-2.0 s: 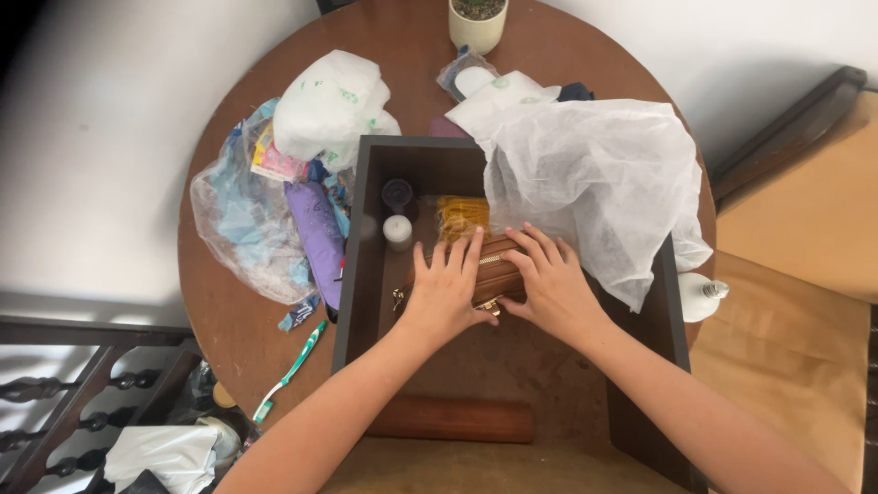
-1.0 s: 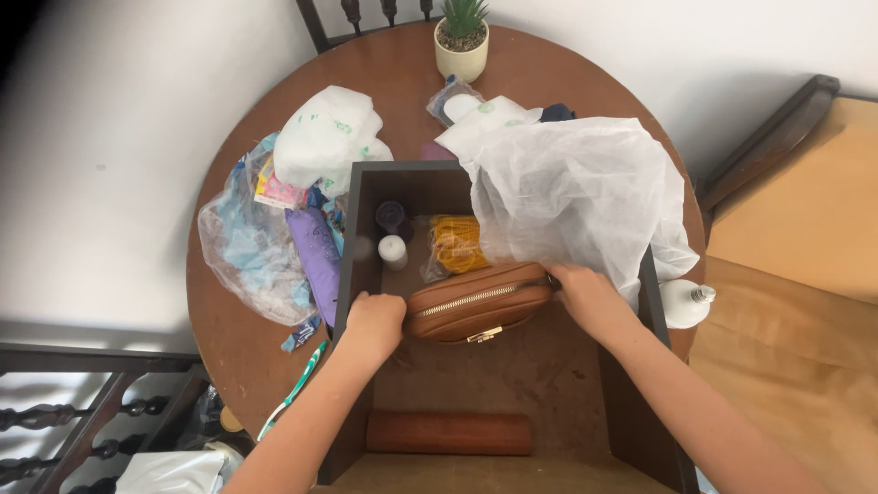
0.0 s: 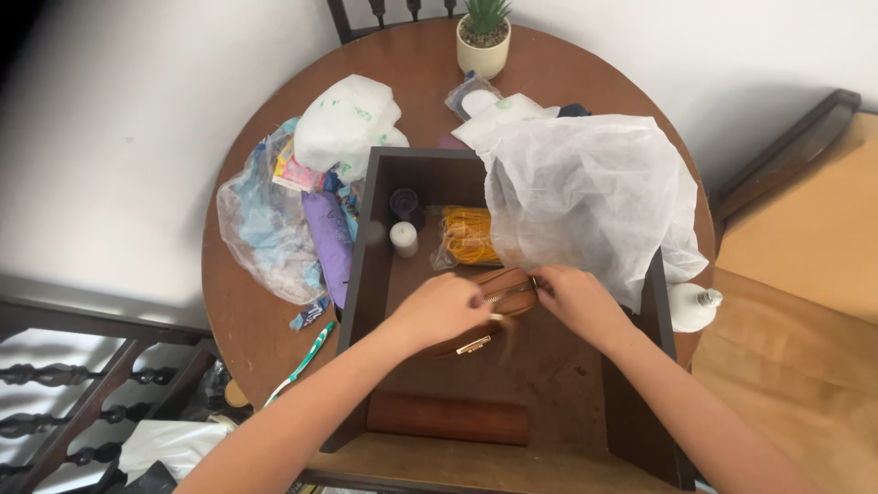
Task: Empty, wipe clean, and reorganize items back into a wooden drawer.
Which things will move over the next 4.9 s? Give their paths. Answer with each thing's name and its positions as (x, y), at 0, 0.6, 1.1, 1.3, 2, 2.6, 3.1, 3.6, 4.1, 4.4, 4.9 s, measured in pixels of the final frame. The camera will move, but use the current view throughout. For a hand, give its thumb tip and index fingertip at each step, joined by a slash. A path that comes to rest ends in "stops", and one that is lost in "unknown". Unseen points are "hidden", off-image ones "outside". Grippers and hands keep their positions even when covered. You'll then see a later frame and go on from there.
brown leather handbag: (480, 313) (468, 311) (469, 309) (476, 314) (469, 315) (459, 322) (459, 330) (461, 333) (433, 333) (442, 306) (455, 307)
small gold gift box: hidden hidden hidden hidden (476, 290) hidden hidden hidden (428, 288) (557, 220) (542, 307)
pink drawstring pouch: hidden hidden hidden hidden (464, 311) (462, 312) (443, 321) (459, 315) (442, 281) (592, 215) (594, 342)
black drawstring pouch: hidden hidden hidden hidden (475, 335) (475, 335) hidden hidden hidden (541, 308) (564, 362)
left hand: (488, 306)/(474, 311) (482, 290)/(505, 284) (460, 318)/(478, 291) (461, 326)/(475, 290) (444, 254)/(433, 259) (452, 276)/(455, 276) (453, 290)/(467, 280) (440, 275)/(450, 273) (414, 266)/(426, 264) (418, 266)/(427, 256) (447, 288)/(450, 254)
right hand: (540, 291)/(535, 276) (519, 291)/(521, 271) (523, 287)/(533, 285) (542, 283)/(553, 281) (544, 388)/(520, 372) (508, 333)/(501, 315) (489, 361)/(461, 301) (447, 351)/(425, 310) (440, 316)/(440, 270) (563, 222)/(588, 189) (543, 295)/(561, 271)

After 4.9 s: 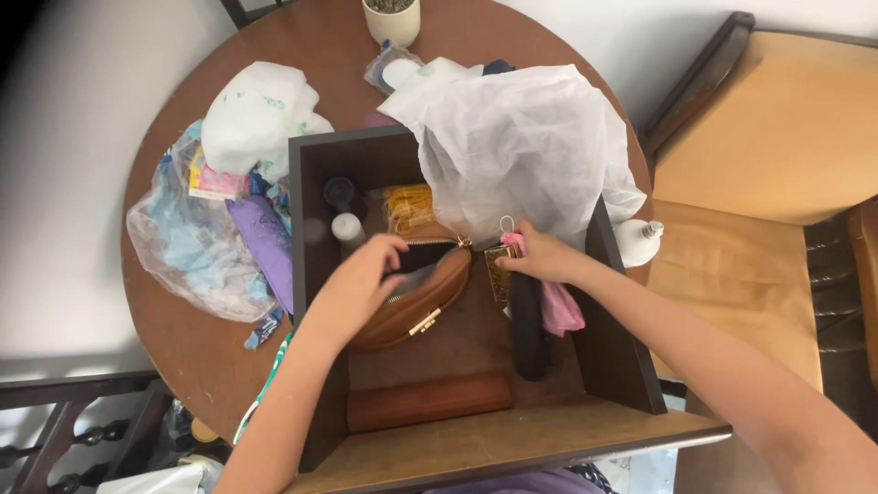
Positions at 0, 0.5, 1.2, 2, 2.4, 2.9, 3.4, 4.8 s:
brown leather handbag: (412, 294) (412, 306) (403, 304) (410, 297) (409, 306) (397, 306) (385, 280) (420, 311)
small gold gift box: (499, 274) (479, 262) stops
pink drawstring pouch: (551, 299) (497, 250) stops
black drawstring pouch: (528, 324) (472, 345) stops
small folded white cloth bag: (412, 280) (433, 309) (433, 299) (512, 311) (504, 360) stops
rolled patterned woven strap: hidden hidden hidden (421, 300) (421, 313) (426, 297) (452, 283) (514, 288)
left hand: (399, 276)/(395, 242) (422, 340)/(427, 286) (408, 304)/(418, 282) (408, 318)/(406, 288) (420, 317)/(408, 300) (419, 333)/(416, 288) (445, 311)/(442, 268) (375, 324)/(414, 273)
right hand: (497, 263)/(512, 236) (479, 317)/(454, 302) (496, 330)/(458, 302) (508, 287)/(485, 272) (498, 330)/(458, 325) (490, 318)/(449, 297) (467, 296)/(462, 252) (416, 305)/(404, 297)

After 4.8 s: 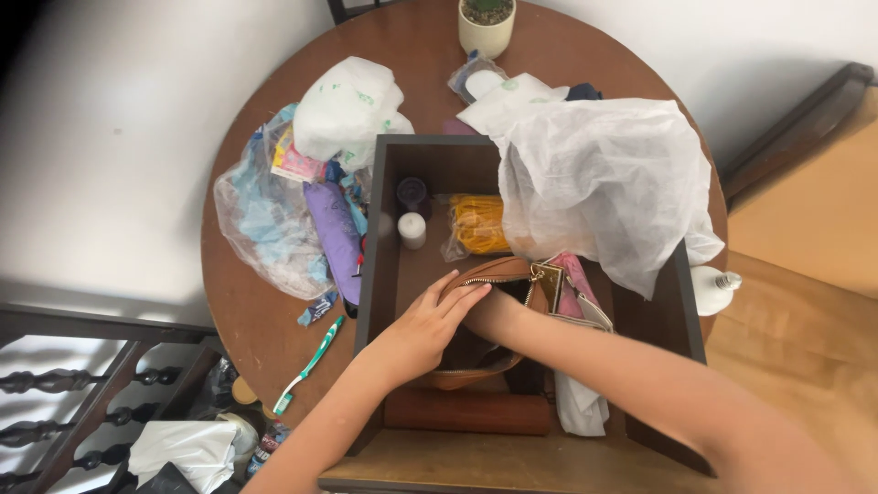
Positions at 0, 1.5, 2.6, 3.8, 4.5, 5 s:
brown leather handbag: (477, 324) (472, 317) (483, 324) (492, 317) (479, 305) (482, 306)
white printed card: hidden hidden hidden hidden (501, 324) (524, 331)
left hand: (435, 330)/(485, 286) (434, 305)/(457, 274) (464, 352)/(472, 329) (466, 346)/(464, 324) (454, 329)/(451, 322) (457, 329)/(454, 322)
right hand: (467, 315)/(456, 305) (497, 340)/(472, 314) (513, 361)/(517, 351) (532, 359)/(503, 330) (545, 333)/(522, 310) (562, 330)/(552, 316)

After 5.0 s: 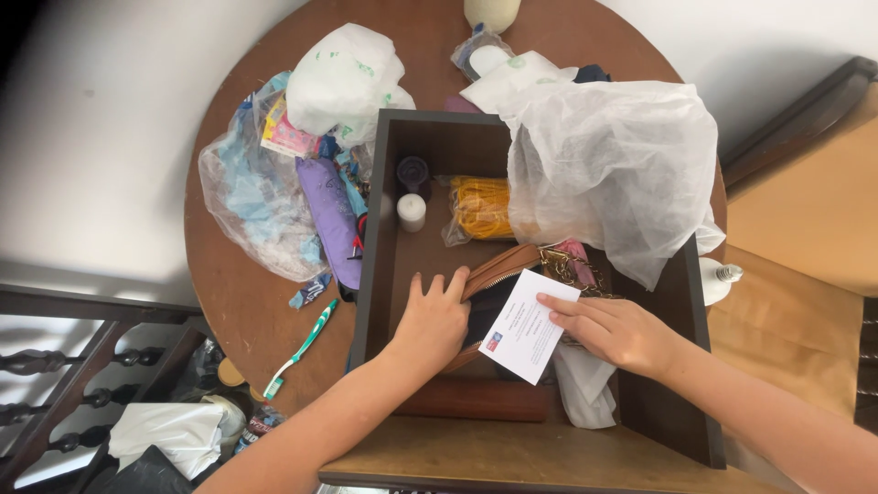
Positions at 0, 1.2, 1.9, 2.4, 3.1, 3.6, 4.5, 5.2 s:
gold chain strap: (573, 279) (573, 279) (573, 279) (573, 279) (573, 279) (573, 279) (593, 306) (606, 306)
white printed card: (530, 327) (523, 340) (502, 346) (492, 333) (477, 332) (472, 331) hidden hidden
left hand: (456, 322)/(453, 315) (457, 324)/(463, 304) (458, 331)/(465, 313) (458, 329)/(463, 315) (459, 325)/(460, 318) (442, 308)/(465, 293) (423, 292)/(429, 282) (477, 292)/(493, 280)
right hand: (568, 327)/(559, 312) (559, 334)/(569, 326) (525, 376)/(507, 343) (515, 364)/(503, 335) (506, 330)/(497, 326) (493, 330)/(498, 312) (577, 315)/(573, 279) (601, 331)/(601, 299)

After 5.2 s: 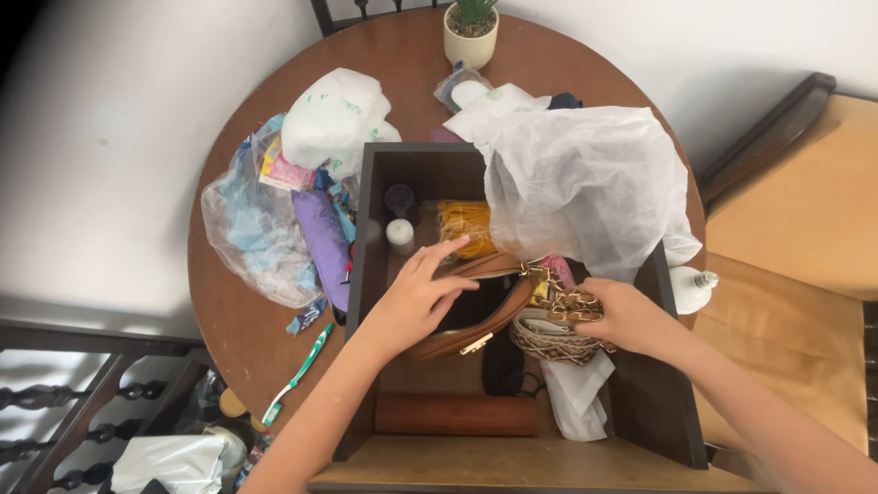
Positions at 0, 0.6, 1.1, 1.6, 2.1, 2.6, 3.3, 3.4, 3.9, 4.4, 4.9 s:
brown leather handbag: (469, 305) (478, 367) (478, 367) (478, 367) (475, 322) (459, 310) (442, 310) (450, 306) (453, 309) (449, 307) (444, 314)
rolled patterned woven strap: (557, 338) (557, 338) (557, 338) (557, 338) (557, 338) (557, 338) (557, 338) (557, 338) (537, 345) (555, 324) (439, 294)
gold chain strap: (571, 303) (564, 277) (545, 286) (533, 283) (581, 269) (561, 263) (464, 301) (451, 306) (451, 306) (451, 306) hidden
left hand: (455, 299)/(469, 286) (508, 275)/(535, 259) (498, 272)/(504, 244) (498, 284)/(502, 275) (495, 421)/(492, 392) (445, 379)/(436, 348) (421, 367)/(402, 350) (419, 365)/(399, 346) (425, 358)/(409, 341) stops
right hand: (579, 331)/(577, 301) (564, 280)/(527, 237) (529, 288)/(522, 267) (502, 310)/(514, 250) (555, 251)/(555, 261) (539, 250)/(553, 238) (472, 307)/(473, 292) (499, 295)/(507, 286) (549, 373)/(538, 319) (574, 358)/(530, 285) (459, 315)/(438, 282)

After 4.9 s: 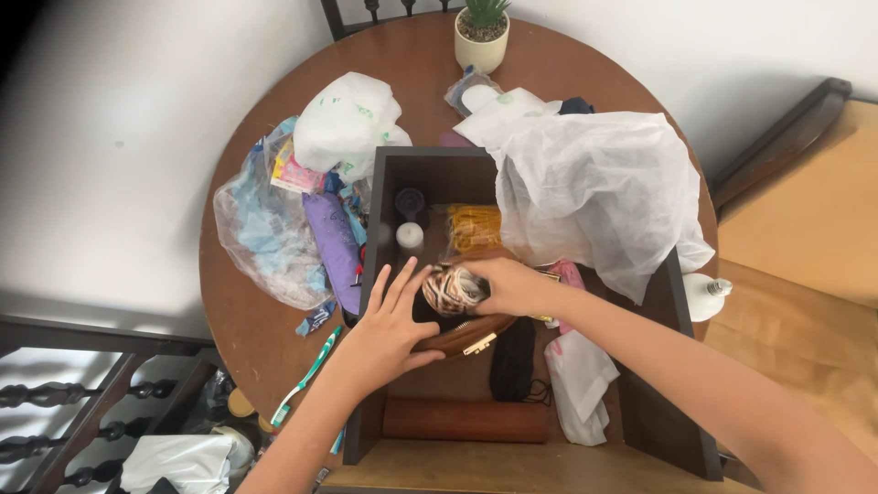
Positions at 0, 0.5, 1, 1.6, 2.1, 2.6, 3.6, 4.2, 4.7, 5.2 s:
brown leather handbag: (461, 310) (469, 294) (480, 301) (431, 331) stops
small gold gift box: (546, 291) (546, 291) (542, 305) (535, 299) (541, 307) (527, 316) (526, 319) (532, 327) (522, 315) (527, 298)
gold box lid with bow: hidden hidden hidden (515, 283) (527, 290) (517, 300) (575, 251) (572, 297) (580, 263) (523, 284)
left hand: (440, 358)/(428, 335) (430, 340)/(427, 310) (447, 343)/(440, 289) (485, 290)/(501, 280) (461, 261)/(519, 258) (464, 277)/(504, 270) (457, 256)/(528, 269) (469, 258)/(532, 278) (454, 255)/(520, 270) (461, 259)/(506, 256)
right hand: (474, 312)/(453, 278) (533, 256)/(527, 257) (538, 305)/(541, 274) (548, 325)/(542, 292) (531, 330)/(549, 262) (520, 341)/(541, 271) (590, 269)/(586, 214) (571, 353)/(613, 271) (577, 305)/(619, 219) (522, 329)/(516, 271)

